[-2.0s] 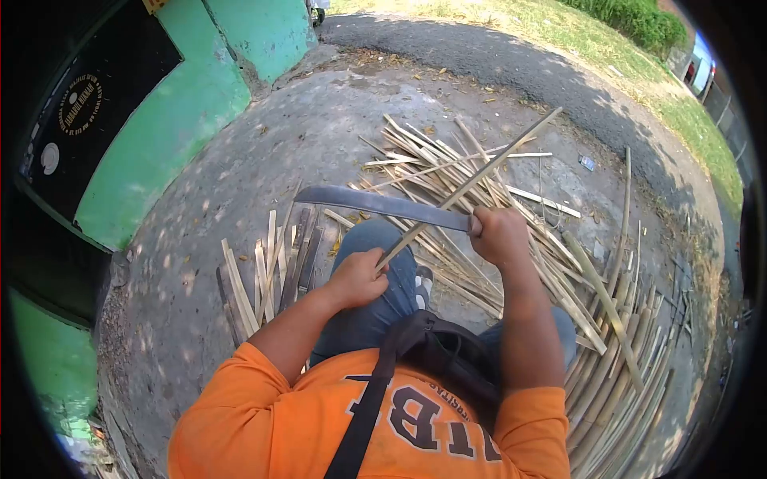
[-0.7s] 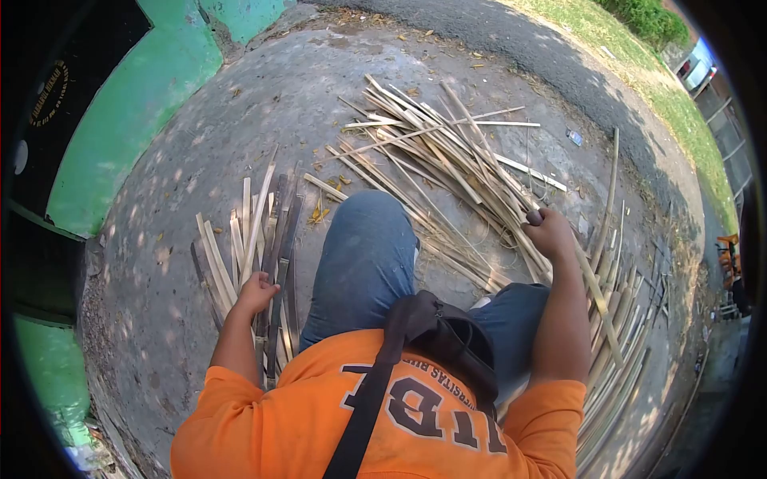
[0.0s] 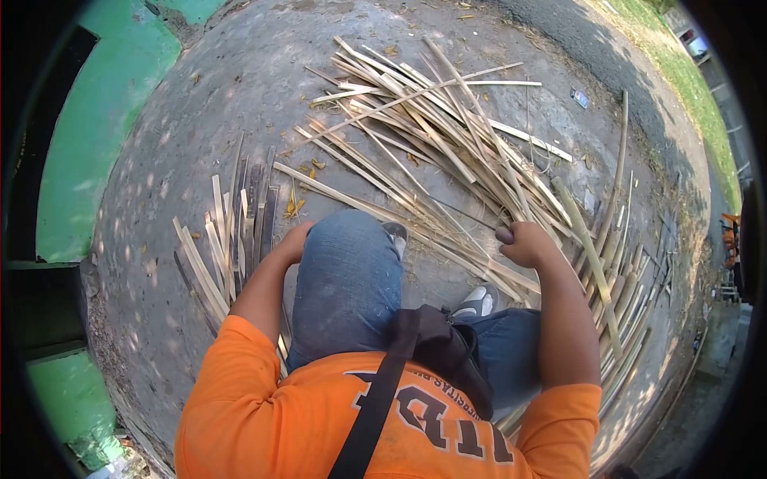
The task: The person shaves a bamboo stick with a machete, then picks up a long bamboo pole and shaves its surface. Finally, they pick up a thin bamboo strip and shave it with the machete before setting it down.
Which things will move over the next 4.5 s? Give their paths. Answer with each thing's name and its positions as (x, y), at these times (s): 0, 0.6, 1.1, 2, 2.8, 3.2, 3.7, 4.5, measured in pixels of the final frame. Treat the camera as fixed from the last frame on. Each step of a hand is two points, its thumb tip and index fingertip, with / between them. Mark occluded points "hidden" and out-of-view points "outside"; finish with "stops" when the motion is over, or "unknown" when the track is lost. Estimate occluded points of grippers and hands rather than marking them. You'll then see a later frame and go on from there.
machete: (470, 217) (495, 185) (500, 171) (476, 201) (503, 196) (494, 200) (478, 210) (515, 194)
left hand: (323, 238)/(319, 229) (345, 222)/(341, 219) (342, 224)/(337, 223) (334, 212)/(331, 209) (445, 185)/(423, 174) (423, 223)/(400, 222) (417, 215)/(402, 220) (467, 216)/(472, 194)
right hand: (507, 246)/(514, 242) (513, 208)/(524, 204) (518, 195)/(528, 193) (522, 227)/(527, 220) (539, 229)/(545, 226) (531, 231)/(536, 228) (517, 234)/(523, 230) (542, 226)/(549, 224)

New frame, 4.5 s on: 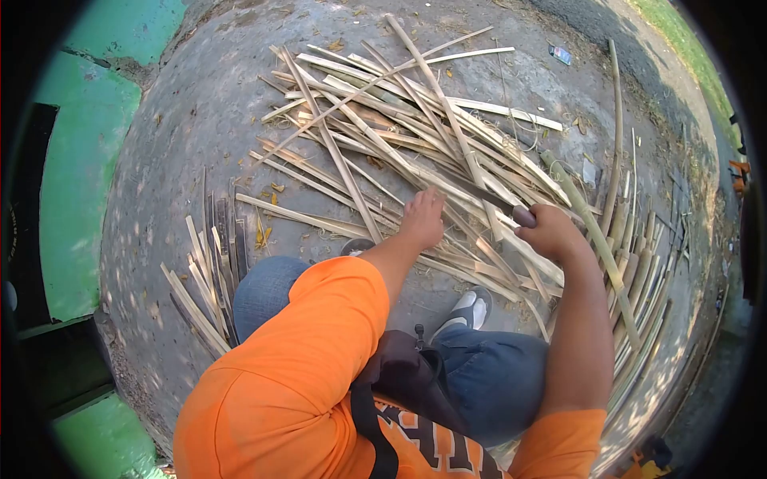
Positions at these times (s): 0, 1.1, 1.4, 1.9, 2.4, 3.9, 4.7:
machete: (482, 194) (481, 185) (481, 183) (485, 181) (529, 137) hidden hidden
long thin bamboo strip: hidden (414, 188) (408, 183) (404, 176) (439, 170) hidden hidden
left hand: (437, 222)/(439, 195) (428, 206)/(421, 182) (424, 197)/(410, 179) (418, 184)/(398, 173) (417, 136)/(421, 135) unknown
right hand: (520, 232)/(531, 225) (515, 223)/(526, 218) (514, 222)/(526, 218) (520, 223)/(531, 218) (561, 206)/(572, 197) (642, 476)/(645, 460) outside/(589, 472)

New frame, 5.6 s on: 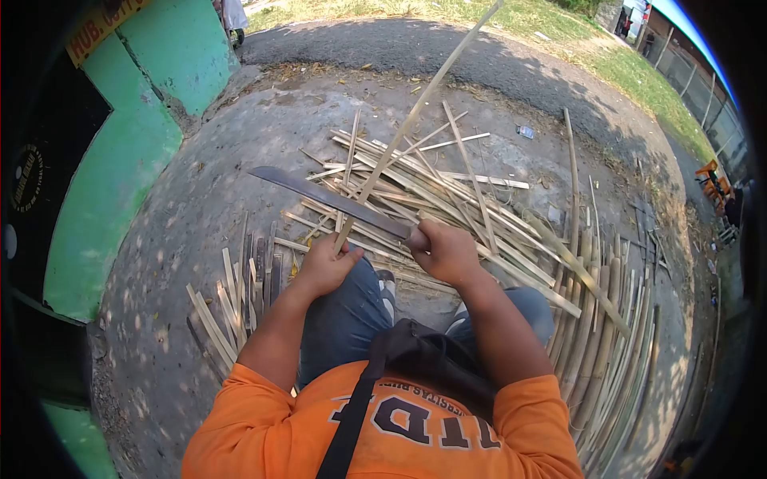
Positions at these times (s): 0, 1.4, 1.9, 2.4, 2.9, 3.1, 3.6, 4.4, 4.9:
machete: (342, 204) (320, 232) (337, 207) (319, 237) (332, 210) (328, 217) (327, 230) (328, 219) (334, 217)
long thin bamboo strip: (407, 123) (426, 151) (432, 154) (436, 156) (427, 149) (433, 156) (450, 168) (437, 152) (445, 159)
left hand: (360, 251)/(344, 255) (367, 258)/(350, 260) (367, 261)/(349, 261) (367, 262)/(351, 260) (365, 261)/(347, 261) (363, 264)/(346, 263) (369, 266)/(352, 260) stops
right hand: (415, 246)/(426, 237) (409, 249)/(414, 246) (416, 247)/(420, 243) (407, 250)/(411, 247) (414, 243)/(420, 241) (414, 239)/(419, 240) (414, 253)/(418, 248) (415, 247)/(417, 243) (420, 251)/(424, 249)

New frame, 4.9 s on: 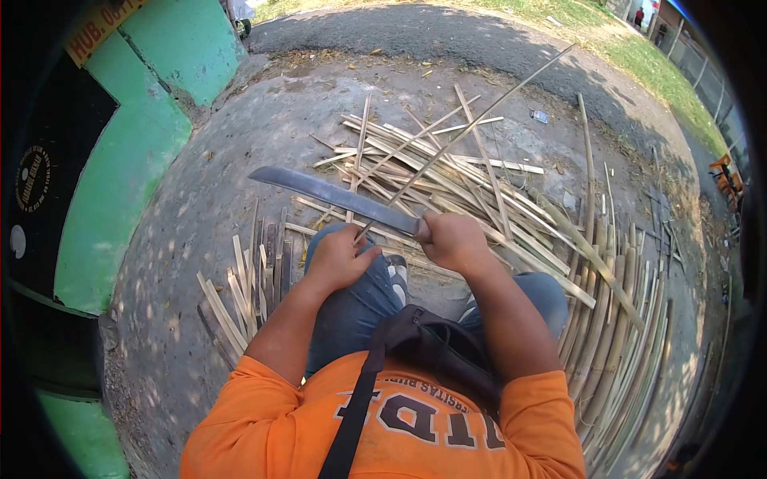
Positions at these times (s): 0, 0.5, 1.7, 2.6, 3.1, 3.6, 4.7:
machete: (342, 199) (347, 181) (336, 212) (404, 131) (366, 154) (334, 205) (344, 197)
long thin bamboo strip: (457, 138) (442, 123) (450, 136) (436, 123) (433, 119) (447, 133) (461, 149)
right hand: (431, 233)/(435, 231) (431, 227)/(432, 223) (429, 238)/(431, 234) (451, 203)/(456, 201) (440, 209)/(442, 210) (425, 223)/(429, 225) (430, 231)/(433, 229)

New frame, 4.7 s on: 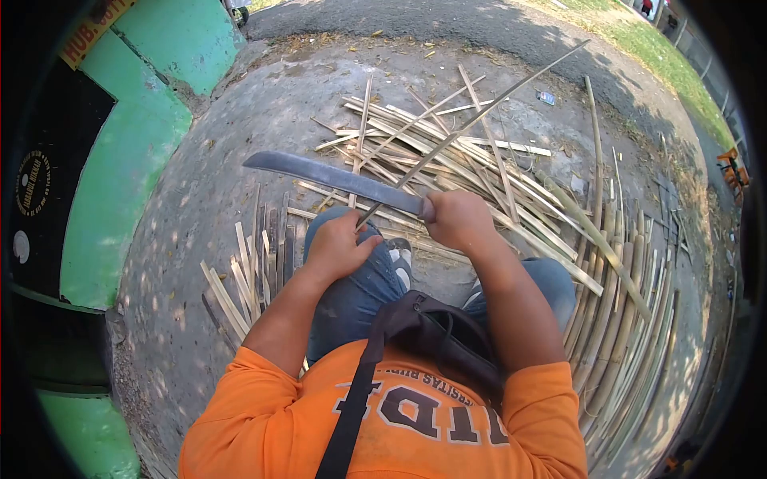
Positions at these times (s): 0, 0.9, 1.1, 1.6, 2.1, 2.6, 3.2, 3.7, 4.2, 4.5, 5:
machete: (342, 180) (367, 133) (386, 122) (426, 94) (468, 56) (486, 45) (321, 190) (340, 165) (325, 217) (315, 231) (324, 206)
long thin bamboo strip: (464, 128) (434, 106) (435, 108) (456, 89) (453, 58) (256, 55) (396, 102) (402, 126) (412, 129) stops
left hand: (380, 240)/(360, 229) (376, 238)/(352, 230) (377, 237)/(353, 229) (375, 237)/(350, 230) (367, 237)/(347, 244) (282, 196)/(280, 201) (333, 266)/(320, 276) (346, 274)/(322, 280) (350, 278)/(324, 281) stops
right hand: (432, 214)/(436, 212) (446, 190)/(448, 189) (450, 193)/(453, 191) (466, 171)/(474, 173) (500, 164)/(514, 169) (492, 158)/(505, 170) (432, 222)/(439, 213) (434, 206)/(439, 207) (428, 223)/(432, 224) (417, 244)/(419, 239) (423, 231)/(424, 227)

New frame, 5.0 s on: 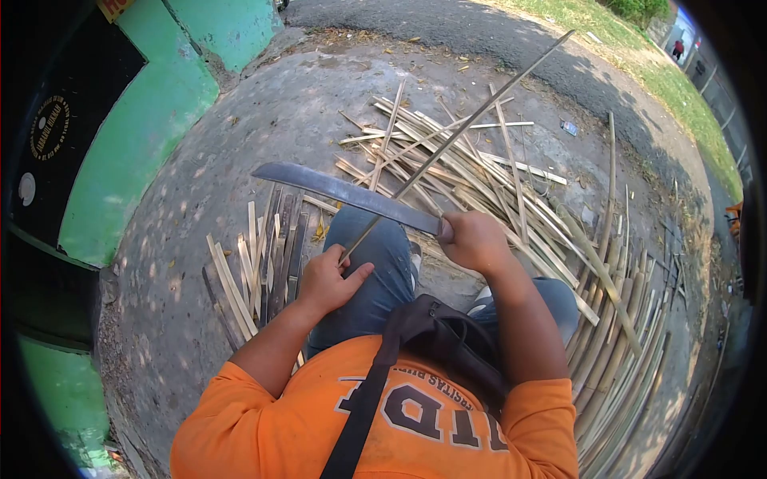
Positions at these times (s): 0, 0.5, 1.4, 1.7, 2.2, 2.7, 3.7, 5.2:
machete: (355, 195) (354, 201) (348, 207) (334, 225) (361, 180) (367, 184) (339, 218) (326, 244)
right hand: (447, 234)/(448, 230) (448, 227)/(451, 229) (443, 228)/(447, 229) (433, 243)/(435, 242) (449, 225)/(452, 224) (452, 218)/(461, 220) (435, 242)/(437, 240) (421, 249)/(425, 247)

